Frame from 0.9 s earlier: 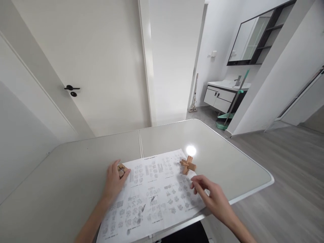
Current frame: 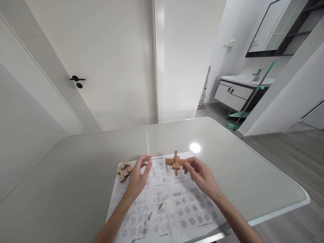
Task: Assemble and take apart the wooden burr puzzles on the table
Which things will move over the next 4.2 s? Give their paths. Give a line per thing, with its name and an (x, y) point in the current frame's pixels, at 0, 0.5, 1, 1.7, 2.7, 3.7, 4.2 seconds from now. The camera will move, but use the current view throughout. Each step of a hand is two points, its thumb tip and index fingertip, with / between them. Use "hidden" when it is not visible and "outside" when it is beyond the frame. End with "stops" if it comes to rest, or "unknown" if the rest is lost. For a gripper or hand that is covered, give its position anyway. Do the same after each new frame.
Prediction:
brown slotted wooden slat: (176, 164) (170, 163) (169, 162) (171, 162) (172, 158) (144, 164) hidden
brown slotted wooden slat: (176, 162) (169, 157) (169, 162) (172, 162) (174, 154) (176, 154) (168, 171)
brown wooden slat with C-shaped notch: (175, 162) (169, 159) (168, 162) (169, 162) (171, 153) (174, 151) (164, 168)
left hand: (149, 160)/(151, 157) (172, 170)/(167, 151) (173, 174)/(169, 151) (176, 177)/(166, 149) (170, 160)/(167, 162) (144, 164)/(140, 173) (150, 164)/(153, 168)
right hand: (186, 162)/(185, 167) (176, 160)/(175, 163) (179, 162)/(174, 158) (177, 162)/(180, 166) (177, 160)/(179, 167) (180, 157)/(181, 165) (173, 172)/(176, 181)

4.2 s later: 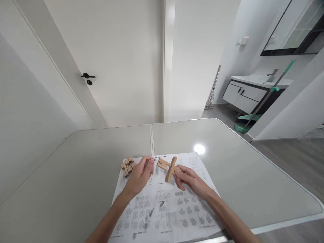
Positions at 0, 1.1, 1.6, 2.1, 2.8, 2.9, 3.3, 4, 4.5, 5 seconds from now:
light notched wooden block: (128, 166) (128, 166) (128, 166) (128, 166) (128, 166) (128, 166) (128, 166) (126, 165) (124, 164) (174, 186)
light notched wooden block: (132, 163) (132, 163) (132, 163) (132, 163) (132, 163) (132, 163) (132, 163) hidden hidden (179, 185)
brown slotted wooden slat: hidden (133, 168) (140, 166) (138, 167) stops
brown slotted wooden slat: (171, 169) (140, 170) (147, 168) (144, 166) stops
brown wooden slat with C-shaped notch: (167, 166) (153, 174) (150, 178) (151, 168) (149, 172) (149, 169) stops
left hand: (153, 161)/(156, 166) (127, 175)/(129, 176) (147, 177)/(147, 175) (154, 190)/(150, 172) (132, 193)/(135, 182) (128, 194)/(131, 183) (117, 192)/(117, 182) (132, 165)/(131, 159) (130, 165)/(127, 160) (184, 197)/(181, 177)
right hand: (176, 171)/(179, 180) (151, 172)/(155, 172) (151, 163)/(153, 172) (150, 161)/(151, 161) (153, 171)/(149, 166) (157, 170)/(154, 166) (194, 189)/(191, 191) (198, 192)/(194, 193) stops

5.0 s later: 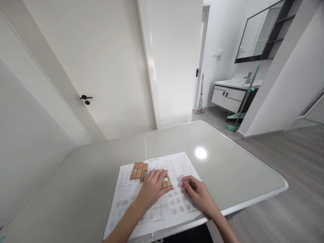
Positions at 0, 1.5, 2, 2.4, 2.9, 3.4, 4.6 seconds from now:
light notched wooden block: (120, 174) (120, 174) (165, 178) (165, 178) (165, 176) stops
light notched wooden block: (165, 182) (169, 177) stops
light notched wooden block: (169, 181) (173, 175) (173, 175) (173, 177) (174, 178) stops
left hand: (172, 189)/(169, 173) (156, 175)/(155, 165) (171, 186)/(166, 171) (171, 185)/(167, 173) (168, 184)/(165, 171) (170, 183)/(165, 171) (164, 183)/(162, 167)
right hand: (184, 182)/(182, 184) (182, 180)/(180, 180) (179, 186)/(174, 176) (178, 185)/(173, 179) (180, 186)/(174, 181) (181, 186)/(173, 181) (181, 190)/(176, 177)

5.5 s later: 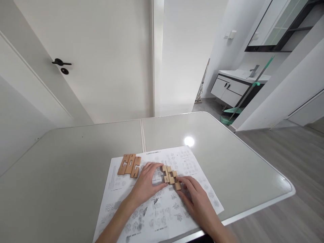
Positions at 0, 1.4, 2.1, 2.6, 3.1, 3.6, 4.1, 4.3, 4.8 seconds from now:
light notched wooden block: (166, 174) (160, 171) (157, 169) (163, 168) (164, 167) (160, 164) (164, 172) (159, 176) (160, 179)
light notched wooden block: (176, 180) (178, 181) (176, 178) (182, 173) (181, 174) (178, 173) (170, 178) (168, 179) (174, 180)
left hand: (166, 183)/(165, 167) (163, 174)/(165, 166) (158, 169)/(166, 170) (166, 174)/(169, 172) (162, 170)/(164, 160) (160, 169)/(165, 165) (167, 177)/(167, 164) (169, 182)/(169, 168) (157, 170)/(165, 180)
right hand: (181, 190)/(177, 180) (179, 187)/(173, 176) (181, 187)/(178, 180) (187, 182)/(184, 176) (187, 183)/(184, 176) (184, 182)/(180, 177) (172, 183)/(169, 179) (170, 183)/(165, 180) (177, 179)/(172, 181)

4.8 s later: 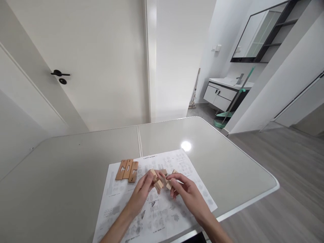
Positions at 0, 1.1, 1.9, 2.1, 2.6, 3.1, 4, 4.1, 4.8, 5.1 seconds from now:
light notched wooden block: (156, 180) (167, 177) (167, 184) (168, 185) (169, 186) (168, 186) (168, 186) (168, 186) (166, 185) (164, 180)
light notched wooden block: (170, 181) (173, 180) (166, 181) (167, 182) (168, 184) (166, 184) (166, 182) (166, 182) (164, 180) (162, 176)
left hand: (153, 172)/(161, 181) (169, 188)/(169, 172) (171, 190)/(167, 173) (173, 194)/(168, 174) (172, 194)/(168, 175) (173, 197)/(168, 176) (171, 196)/(168, 175) (172, 196)/(169, 176) (171, 194)/(167, 175) (168, 188)/(163, 172)
right hand: (172, 179)/(168, 182) (176, 175)/(173, 178) (170, 180)/(173, 189) (170, 180)/(176, 190) (171, 180)/(178, 192) (171, 179)/(178, 194) (171, 179)/(176, 192) (171, 178)/(176, 193) (170, 176)/(175, 190) (172, 174)/(174, 188)

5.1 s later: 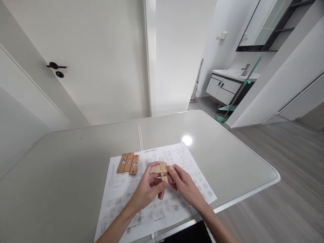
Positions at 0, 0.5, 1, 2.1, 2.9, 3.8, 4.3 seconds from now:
light notched wooden block: (164, 173) (156, 164) (165, 176) (168, 178) (167, 182) (179, 157) (179, 149)
light notched wooden block: hidden (167, 171) (172, 175) (170, 174) (170, 181) (179, 156) (179, 147)
light notched wooden block: (161, 169) (154, 162) (164, 170) (166, 172) (165, 180) (179, 155) (179, 147)
left hand: (168, 180)/(163, 165) (161, 168)/(154, 157) (171, 183)/(163, 165) (173, 184)/(169, 167) (170, 190)/(172, 170) (163, 177)/(163, 161) (136, 171)/(130, 156)
right hand: (172, 167)/(174, 180) (166, 177)/(169, 176) (176, 178)/(173, 177) (180, 177)/(176, 174) (175, 175)/(176, 187) (185, 158)/(186, 161) (182, 149)/(185, 149)

